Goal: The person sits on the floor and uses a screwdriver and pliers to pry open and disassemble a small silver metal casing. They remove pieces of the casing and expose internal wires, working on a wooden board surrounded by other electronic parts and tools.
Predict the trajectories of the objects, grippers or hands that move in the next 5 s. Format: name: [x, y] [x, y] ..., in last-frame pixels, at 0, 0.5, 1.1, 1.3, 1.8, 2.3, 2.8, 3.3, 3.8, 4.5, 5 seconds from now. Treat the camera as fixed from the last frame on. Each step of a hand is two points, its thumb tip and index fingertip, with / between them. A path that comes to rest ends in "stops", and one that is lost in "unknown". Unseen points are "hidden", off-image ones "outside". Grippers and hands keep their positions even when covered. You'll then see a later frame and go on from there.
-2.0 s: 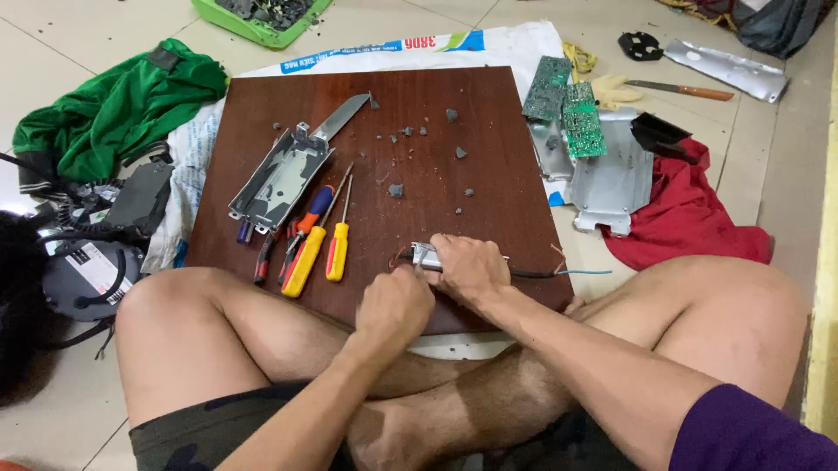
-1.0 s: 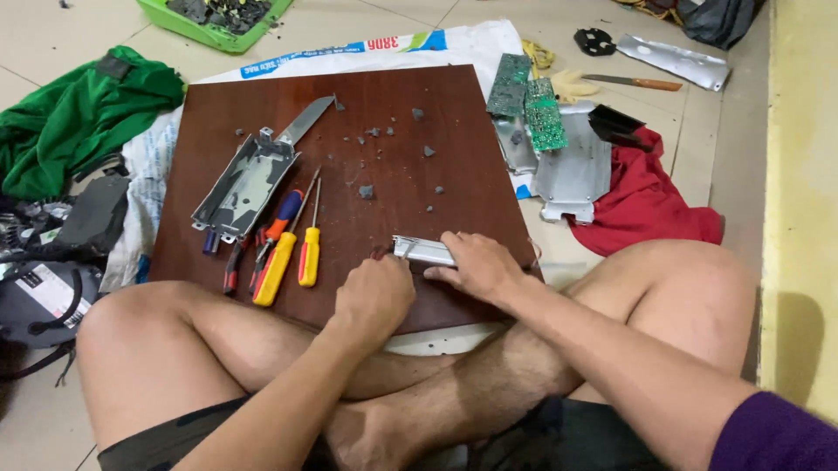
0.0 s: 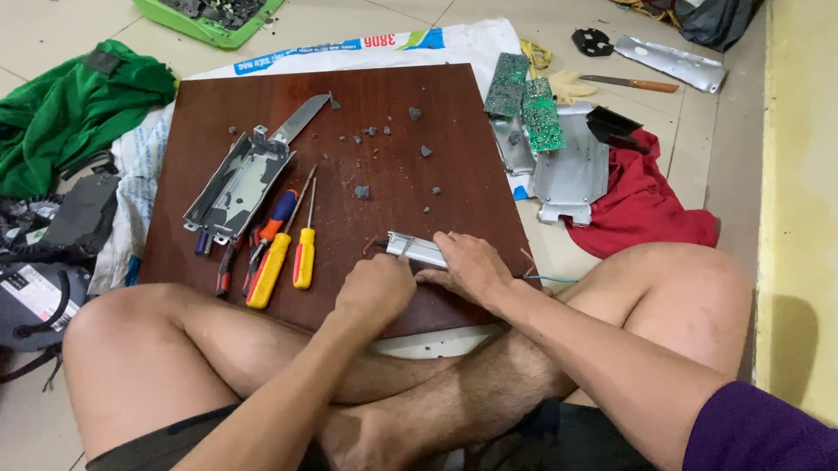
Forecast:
small silver casing with wires: [427, 251] [426, 250] [424, 248] [425, 247] [425, 245] [424, 246] [421, 244] [409, 252] stops
wooden-handled screwdriver: [402, 253] [406, 251] [411, 253] [411, 249] [411, 247] [415, 249] [415, 248] [383, 266] [398, 255] stops
left hand: [401, 256]/[390, 277] [412, 253]/[410, 285] [410, 256]/[418, 282] [415, 266]/[397, 279] [407, 252]/[395, 268] [414, 263]/[398, 278] [426, 255]/[420, 292] [384, 290]/[370, 294] [397, 263]/[380, 287] [396, 265]/[381, 287] [405, 268]/[381, 287]
right hand: [425, 277]/[440, 252] [422, 275]/[441, 251] [422, 274]/[439, 250] [424, 274]/[441, 250] [424, 272]/[440, 247] [425, 273]/[440, 246] [421, 272]/[438, 247] [403, 275]/[433, 250] [410, 276]/[430, 256] stops

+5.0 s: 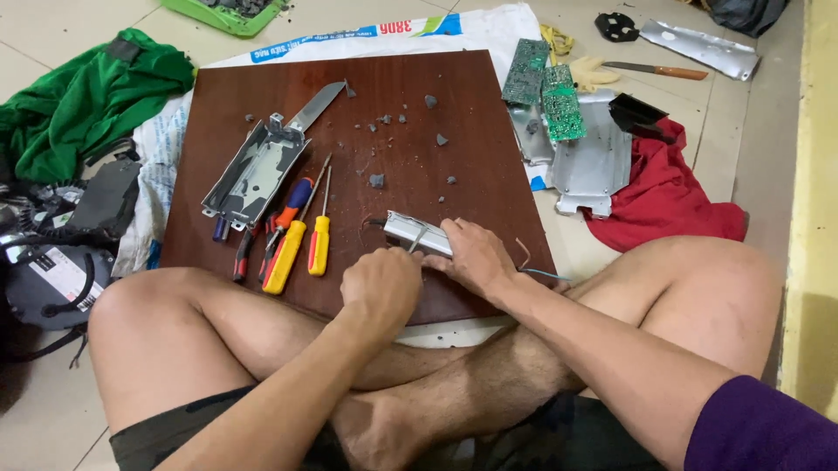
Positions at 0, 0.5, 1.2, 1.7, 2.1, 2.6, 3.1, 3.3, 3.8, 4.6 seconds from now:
wooden-handled screwdriver: [414, 245] [417, 245] [423, 241] [432, 246] [435, 244] [433, 239] [441, 238] [436, 241] [439, 241] [447, 236]
left hand: [420, 258]/[395, 277] [418, 253]/[401, 276] [428, 254]/[406, 266] [427, 256]/[410, 275] [432, 260]/[414, 272] [419, 257]/[410, 268] [441, 244]/[427, 271] [440, 255]/[414, 267] [443, 260]/[415, 277] [444, 246]/[442, 271]
right hand: [426, 262]/[447, 241] [427, 263]/[447, 240] [427, 260]/[452, 239] [436, 262]/[461, 245] [438, 261]/[459, 246] [440, 260]/[458, 242] stops

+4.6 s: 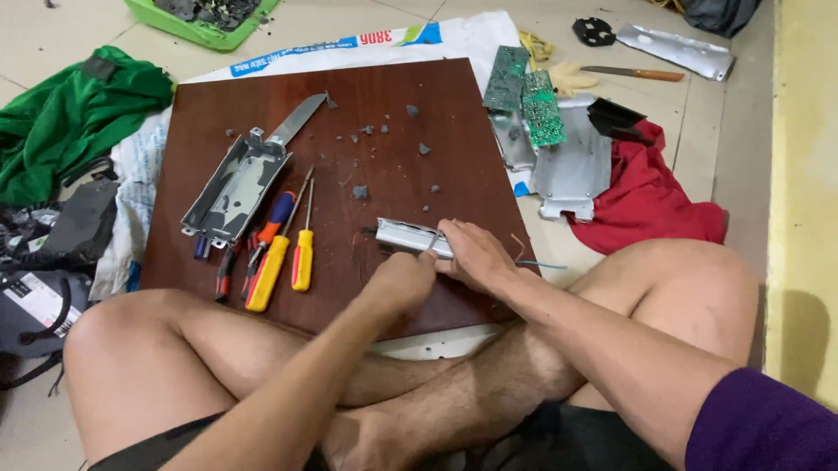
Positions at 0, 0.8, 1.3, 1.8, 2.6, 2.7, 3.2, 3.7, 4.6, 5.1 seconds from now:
small silver casing with wires: [418, 239] [426, 239] [424, 236] [423, 233] [422, 233] [424, 230] [422, 231] [421, 232] [401, 244] [421, 263]
wooden-handled screwdriver: [431, 246] [439, 243] [434, 247] [435, 246] [446, 240] [443, 243] [447, 245] [450, 244] [327, 214] [379, 247]
left hand: [428, 256]/[427, 281] [432, 245]/[440, 278] [436, 264]/[412, 277] [434, 268]/[411, 277] [448, 242]/[452, 273] [443, 262]/[430, 271] [448, 265]/[446, 277] [453, 252]/[439, 274] [345, 225]/[341, 244] [374, 256]/[370, 258]
right hand: [430, 267]/[443, 240] [450, 267]/[469, 250] [449, 268]/[466, 251] [448, 269]/[467, 250] [449, 263]/[467, 244] [449, 265]/[468, 246] [455, 262]/[467, 245] [455, 266]/[466, 243] [422, 244]/[402, 232] [398, 240]/[452, 213]

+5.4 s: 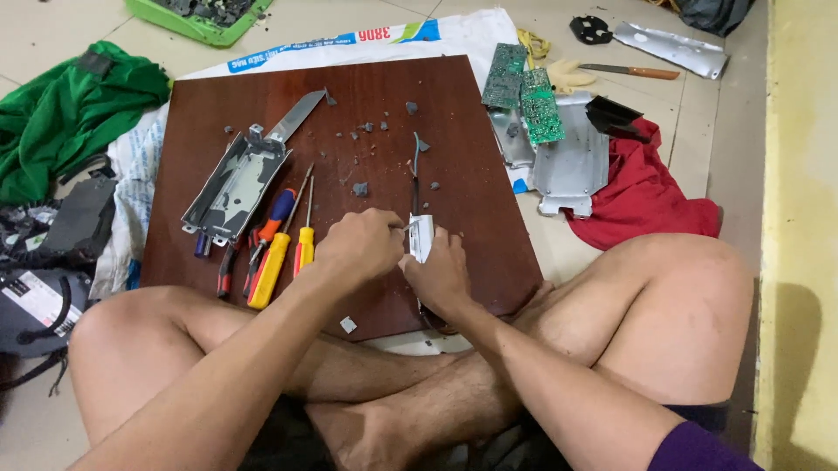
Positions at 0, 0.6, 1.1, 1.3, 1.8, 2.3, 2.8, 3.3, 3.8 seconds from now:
small silver casing with wires: [423, 253] [425, 250] [422, 232] [421, 246] stops
wooden-handled screwdriver: [402, 228] [411, 212] [404, 219] [401, 222] [393, 230] [402, 242] [410, 254] [405, 247] [400, 239]
left hand: [394, 233]/[398, 231] [393, 204]/[383, 216] [411, 247]/[412, 249] [394, 227]/[403, 223] [382, 234]/[389, 229] [386, 238]/[388, 239] [414, 268]/[404, 254] [414, 262]/[413, 251] [390, 254]/[401, 249]
right hand: [406, 263]/[436, 232] [409, 263]/[437, 222] [411, 257]/[437, 225] [408, 262]/[430, 223] [422, 271]/[431, 240] [419, 272]/[428, 244] [418, 269]/[429, 240] [426, 262]/[435, 240] [418, 268]/[433, 238]

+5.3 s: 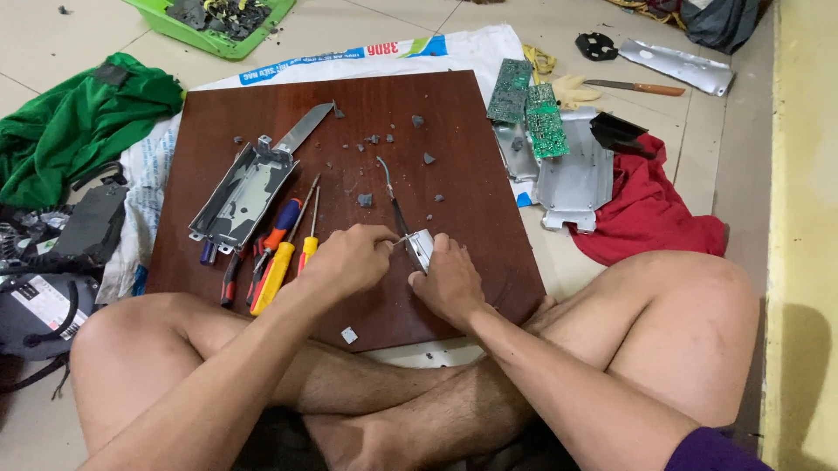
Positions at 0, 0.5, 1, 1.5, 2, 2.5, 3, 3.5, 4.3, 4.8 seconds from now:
wooden-handled screwdriver: [397, 242] [394, 245] [396, 242] [396, 242] [388, 258] [375, 278] [379, 298] [396, 260] [401, 252] [404, 247]
left hand: [386, 245]/[396, 242] [381, 248]/[392, 243] [382, 248]/[391, 244] [383, 242]/[394, 242] [384, 249]/[393, 247] [370, 266]/[381, 281] [383, 306]/[383, 299] [395, 268]/[402, 256] [423, 271]/[417, 249] [399, 256]/[406, 247]
right hand: [417, 277]/[436, 248] [418, 278]/[435, 250] [419, 277]/[434, 254] [417, 277]/[436, 252] [412, 281]/[432, 250] [414, 273]/[429, 238] [419, 274]/[454, 229] [420, 271]/[445, 250] [429, 269]/[446, 256] [418, 264]/[445, 259]

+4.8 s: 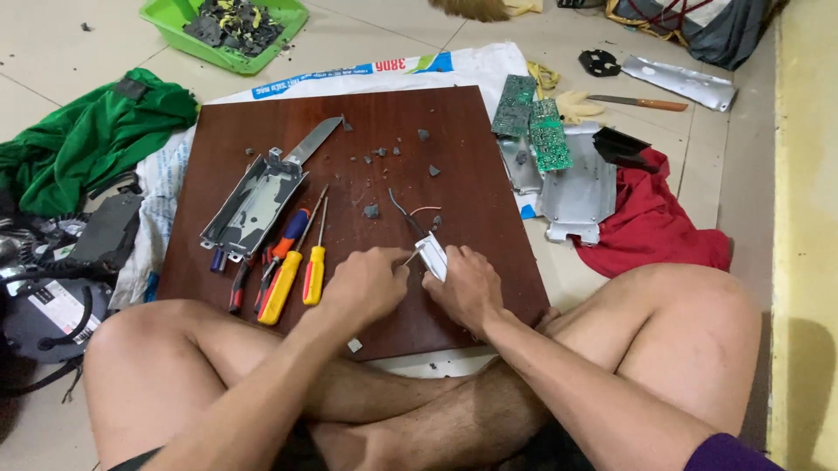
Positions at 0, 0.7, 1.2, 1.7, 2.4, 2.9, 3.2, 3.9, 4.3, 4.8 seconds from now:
small silver casing with wires: [436, 262] [427, 269] [426, 270] [422, 271] [424, 268] [431, 263] [424, 268] stops
wooden-handled screwdriver: [409, 259] [403, 267] [399, 272] hidden hidden hidden [391, 266] [350, 308] [332, 313] [332, 313]
red and black pliers: [249, 283] [249, 283] [249, 283] [249, 283] [249, 283] [249, 283] [249, 283] [249, 283] [263, 259] [256, 260]
left hand: [403, 268]/[410, 259] [398, 247]/[396, 255] [403, 269]/[408, 265] [391, 258]/[402, 259] [415, 272]/[418, 268] [409, 258]/[422, 268] [396, 275]/[400, 270] [360, 295]/[354, 312] [253, 266]/[241, 271] [258, 267]/[223, 262]
right hand: [422, 276]/[449, 271] [421, 285]/[440, 270] [420, 286]/[441, 272] [419, 287]/[436, 272] [423, 288]/[439, 268] [427, 279]/[443, 266] [417, 288]/[436, 268] [413, 281]/[425, 239] [410, 276]/[424, 236] [416, 276]/[415, 248]

